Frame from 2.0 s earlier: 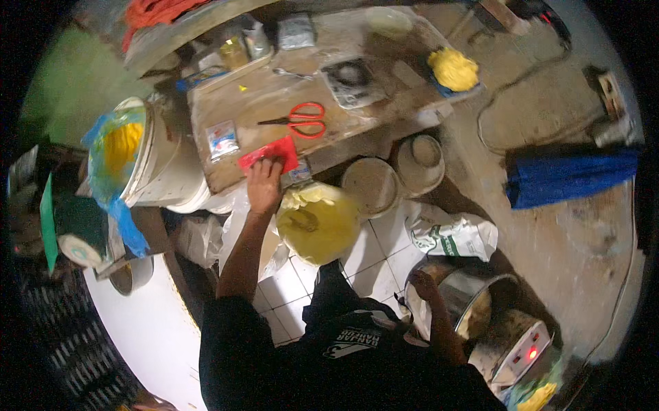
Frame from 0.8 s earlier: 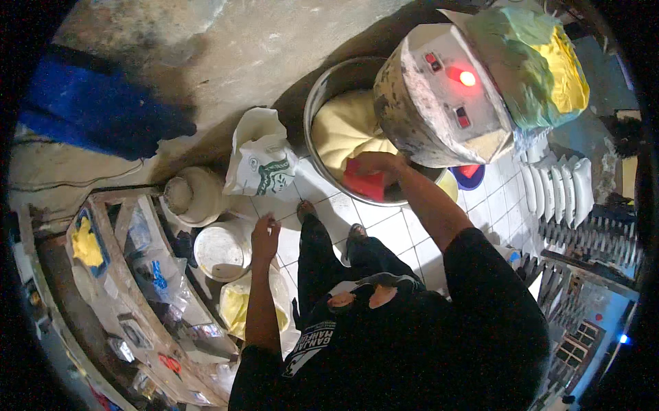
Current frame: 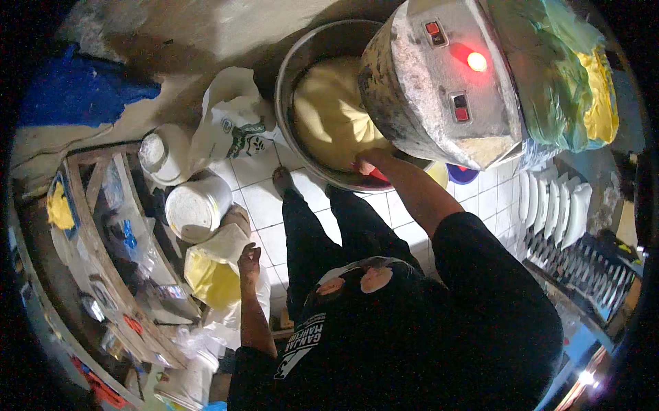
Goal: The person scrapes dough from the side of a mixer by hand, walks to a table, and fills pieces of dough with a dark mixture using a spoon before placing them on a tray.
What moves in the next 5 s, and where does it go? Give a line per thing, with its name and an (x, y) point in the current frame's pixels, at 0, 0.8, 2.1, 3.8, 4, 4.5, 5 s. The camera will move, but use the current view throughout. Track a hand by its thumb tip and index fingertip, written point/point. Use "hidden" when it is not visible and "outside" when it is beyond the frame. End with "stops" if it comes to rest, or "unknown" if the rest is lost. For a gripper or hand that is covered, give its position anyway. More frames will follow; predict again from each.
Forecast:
red plastic dough scraper: (376, 174) hidden hidden (388, 162) (375, 159) (321, 148) (355, 141)
left hand: (259, 249)/(254, 243) (263, 275)/(262, 271) (256, 261)/(255, 257) (251, 260)/(251, 256) (251, 264)/(250, 260) (240, 257)/(240, 253) (253, 275)/(254, 272)
right hand: (357, 170)/(356, 166) (387, 152)/(389, 148) (369, 167)/(371, 157) (364, 144)/(364, 138) (381, 144)/(382, 138) (310, 131)/(307, 123) (367, 135)/(367, 124)

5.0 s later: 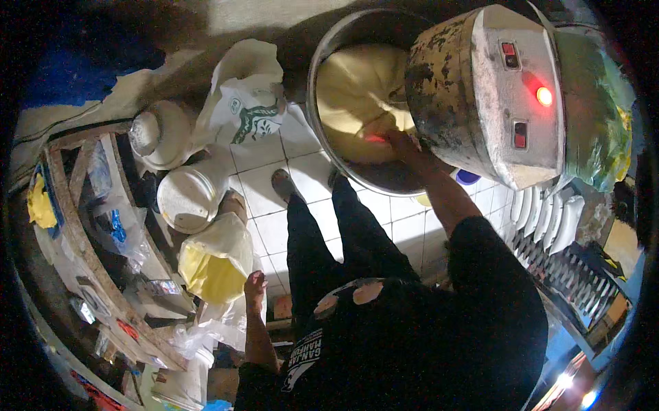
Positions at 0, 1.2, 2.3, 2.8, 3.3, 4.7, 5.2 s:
red plastic dough scraper: (377, 139) (368, 163) (379, 111) (362, 126) (306, 151) (258, 231) (194, 272)
left hand: (258, 274)/(259, 270) (246, 247)/(247, 241) (243, 237)/(247, 232) (249, 255)/(248, 250) (310, 182)/(305, 156) (247, 243)/(243, 235) (182, 300)/(180, 288)
right hand: (390, 135)/(390, 122) (353, 150)/(354, 149) (377, 132)/(382, 134) (367, 128)/(373, 130) (327, 178)/(324, 156) (360, 133)/(359, 132) (371, 120)/(371, 110)

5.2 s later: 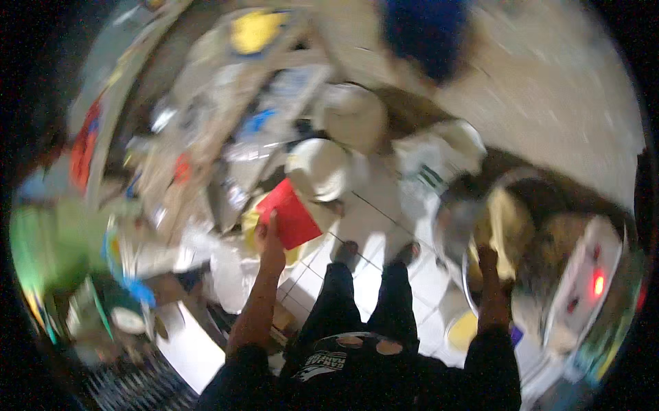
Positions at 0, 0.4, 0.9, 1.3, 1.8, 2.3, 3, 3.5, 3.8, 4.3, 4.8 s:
red plastic dough scraper: (288, 214) (181, 181) (171, 179) (171, 179) (171, 179) (171, 179) (171, 179) hidden hidden hidden hidden
left hand: (266, 215)/(269, 208) (163, 188)/(165, 185) (278, 213)/(267, 197) (348, 274)/(346, 259) (365, 271)/(367, 256) (339, 285)/(343, 271) (428, 347)/(433, 337) (480, 405)/(483, 401) (509, 407)/(511, 403) outside outside
right hand: (481, 245)/(486, 240) (449, 278)/(459, 265) (474, 297)/(480, 296) (466, 237)/(467, 234) (478, 248)/(479, 238) (463, 244)/(464, 240) (374, 392)/(374, 392) outside outside outside outside

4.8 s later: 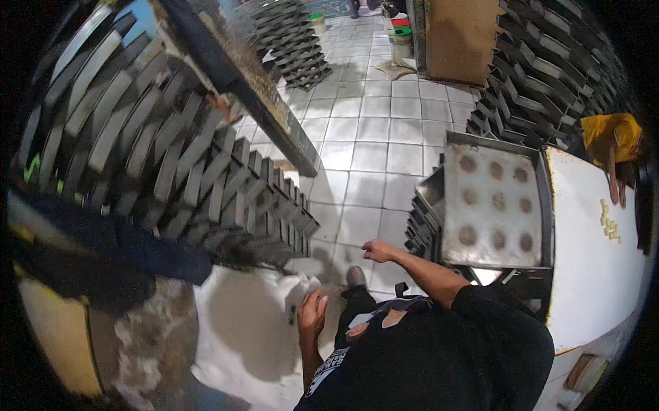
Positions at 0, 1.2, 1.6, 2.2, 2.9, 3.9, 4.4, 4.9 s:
left hand: (323, 297)/(318, 288) (320, 57)/(319, 58) (337, 18)/(337, 18) (336, 3)/(335, 3) (296, 12)/(294, 14) (249, 29)/(248, 31) (241, 43)/(239, 44) (236, 51)/(235, 53)
right hand: (362, 256)/(362, 248) (386, 83)/(390, 86) (383, 69)/(385, 71) (366, 27)/(365, 27) (340, 14)/(342, 15) (263, 38)/(263, 38) (230, 52)/(230, 54) (226, 51)/(226, 53)

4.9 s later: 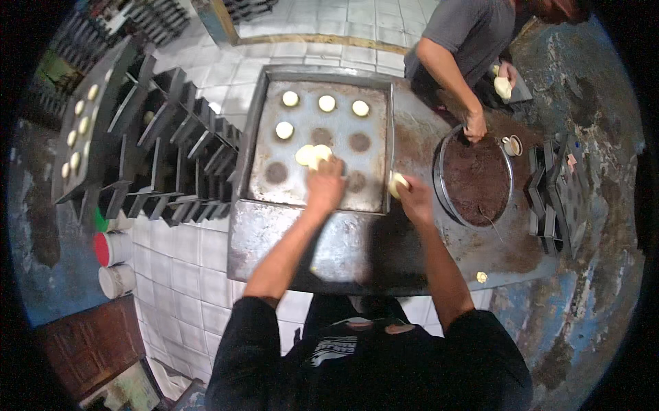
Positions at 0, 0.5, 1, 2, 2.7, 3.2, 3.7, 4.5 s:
pale dough piece: (396, 185) (445, 269) (466, 298) (420, 222) (450, 199) (484, 260) (476, 298) (390, 257)
left hand: (347, 188)/(345, 173) (444, 255)/(437, 259) (443, 272)/(440, 264) (432, 234)/(428, 209) (449, 206)/(452, 192) (490, 269)/(488, 249) (487, 308)/(490, 279) (380, 258)/(390, 237)
right hand: (393, 187)/(394, 180) (449, 270)/(447, 260) (478, 295)/(481, 283) (459, 220)/(460, 224) (475, 249)/(476, 239) (504, 275)/(510, 262) (486, 302)/(485, 296) (381, 264)/(379, 253)

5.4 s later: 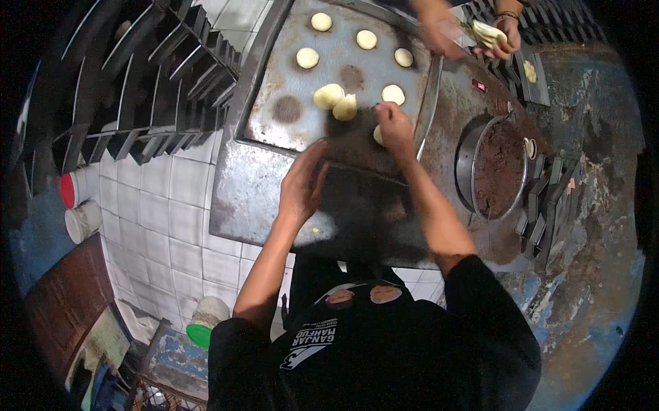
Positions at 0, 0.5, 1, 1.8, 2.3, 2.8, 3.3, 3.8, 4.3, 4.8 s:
pale dough piece: (345, 107) (418, 204) (461, 271) (452, 205) (467, 181) (479, 198) (493, 277) (470, 303) (417, 288) (298, 116)
metal spoon: (488, 211) (488, 211) (488, 211) (482, 195) (480, 188) (485, 211) stops
left hand: (321, 164)/(322, 143) (409, 181)/(410, 179) (460, 248)/(453, 239) (452, 217)/(454, 192) (468, 189)/(469, 167) (472, 212)/(481, 191) (501, 279)/(497, 269) (470, 296)/(462, 286) (421, 274)/(423, 249) (273, 184)/(258, 163)
right hand: (368, 114)/(371, 107) (419, 204)/(431, 192) (472, 277)/(473, 268) (485, 202)/(483, 204) (486, 201)/(481, 198) (483, 225)/(495, 212) (492, 281)/(507, 271) (478, 306)/(499, 292) (417, 293)/(436, 279) (292, 127)/(296, 110)

